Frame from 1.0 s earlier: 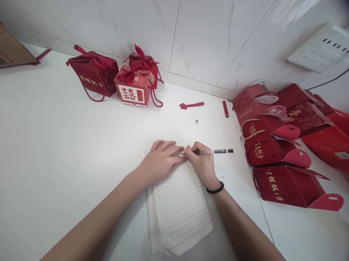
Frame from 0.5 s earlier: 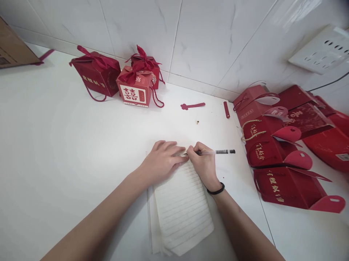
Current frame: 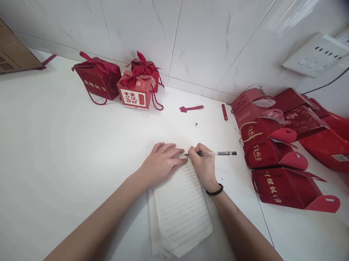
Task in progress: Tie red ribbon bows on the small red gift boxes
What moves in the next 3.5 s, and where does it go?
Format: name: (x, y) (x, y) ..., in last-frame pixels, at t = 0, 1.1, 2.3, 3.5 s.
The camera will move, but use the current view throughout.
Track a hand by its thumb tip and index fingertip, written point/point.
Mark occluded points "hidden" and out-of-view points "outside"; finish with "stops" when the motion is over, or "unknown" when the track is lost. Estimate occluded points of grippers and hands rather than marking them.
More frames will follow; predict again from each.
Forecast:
black and clear pen: (212, 154) (248, 210) (262, 257) outside
lined notebook: (179, 204) (179, 204) (187, 182) (203, 185)
left hand: (181, 163)/(186, 164) (164, 152)/(170, 151) (167, 146)/(168, 152) (185, 165)/(174, 172)
right hand: (192, 148)/(200, 158) (187, 157)/(190, 149) (212, 157)/(214, 154) (222, 159)/(223, 153)

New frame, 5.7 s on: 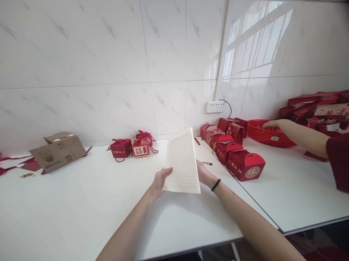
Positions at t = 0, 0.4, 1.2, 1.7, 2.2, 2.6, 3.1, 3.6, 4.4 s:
black and clear pen: (204, 162) (215, 156) (211, 175) (231, 176) stops
lined notebook: (182, 163) (180, 160) (191, 195) (187, 201) stops
small red gift box with white double-happiness label: (141, 148) (141, 148) (141, 148) (141, 148) (142, 150) (161, 163) (174, 164) (172, 165) (173, 167)
left hand: (174, 168)/(181, 167) (158, 169)/(158, 174) (194, 202)/(192, 184) (193, 206)/(191, 185) unknown
right hand: (190, 155)/(191, 162) (200, 153)/(206, 155) (212, 166)/(204, 167) (159, 160)/(159, 154) (136, 149)/(147, 139) (166, 169)/(168, 147) (183, 175)/(178, 155) (182, 161)/(186, 165) (180, 162)/(184, 168)

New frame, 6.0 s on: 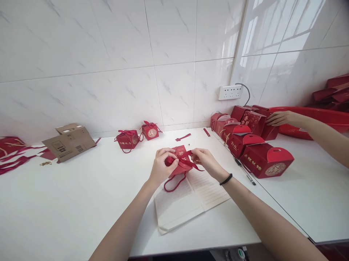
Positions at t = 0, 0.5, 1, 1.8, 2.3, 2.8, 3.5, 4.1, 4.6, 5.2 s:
small red gift box with white double-happiness label: (179, 161) (182, 163) (183, 162) (184, 166) (185, 170) (186, 170) (188, 171) (188, 171) (187, 173) (186, 175)
left hand: (176, 159)/(176, 160) (172, 154)/(176, 156) (172, 155)/(175, 156) (179, 161)/(180, 162) (181, 162)/(182, 163) (182, 164)/(183, 165) (185, 168)/(185, 168) (184, 165)/(184, 167) (184, 165)/(183, 168) (182, 162)/(181, 168)
right hand: (192, 149)/(192, 157) (171, 175)/(169, 170) (175, 171)/(174, 175) (172, 182)/(174, 190) (191, 153)/(193, 158) (191, 165)/(192, 167) (191, 156)/(188, 152) (189, 154)/(195, 161) (190, 155)/(202, 163) (194, 168)/(208, 173)

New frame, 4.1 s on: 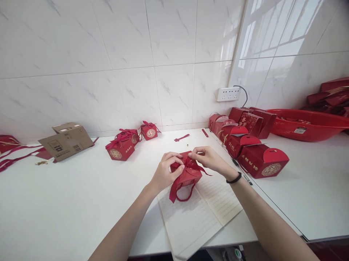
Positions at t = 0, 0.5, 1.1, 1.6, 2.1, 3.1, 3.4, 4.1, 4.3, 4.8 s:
left hand: (182, 165)/(183, 167) (183, 165)/(182, 168) (181, 162)/(180, 168) (176, 158)/(176, 160) (174, 161)/(173, 166) (175, 163)/(168, 167) (177, 164)/(177, 168) (175, 163)/(173, 160) (172, 162)/(172, 159) (170, 161)/(170, 158)
right hand: (188, 154)/(194, 161) (189, 155)/(201, 163) (193, 168)/(206, 173) (188, 159)/(191, 162) (186, 155)/(193, 163) stops

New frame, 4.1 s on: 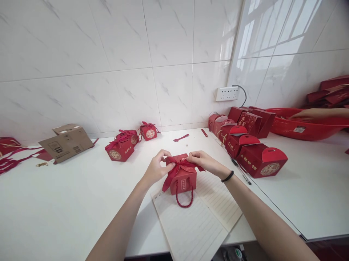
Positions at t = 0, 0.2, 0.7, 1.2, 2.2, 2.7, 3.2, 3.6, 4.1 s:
left hand: (173, 163)/(171, 160) (171, 162)/(171, 159) (168, 161)/(168, 159) (172, 162)/(166, 166) (175, 164)/(168, 169) (174, 166)/(168, 170) (170, 157)/(165, 163) stops
right hand: (185, 158)/(192, 164) (185, 158)/(192, 164) (185, 157)/(194, 163) (186, 155)/(194, 162) (187, 155)/(193, 162) (187, 154)/(193, 162) stops

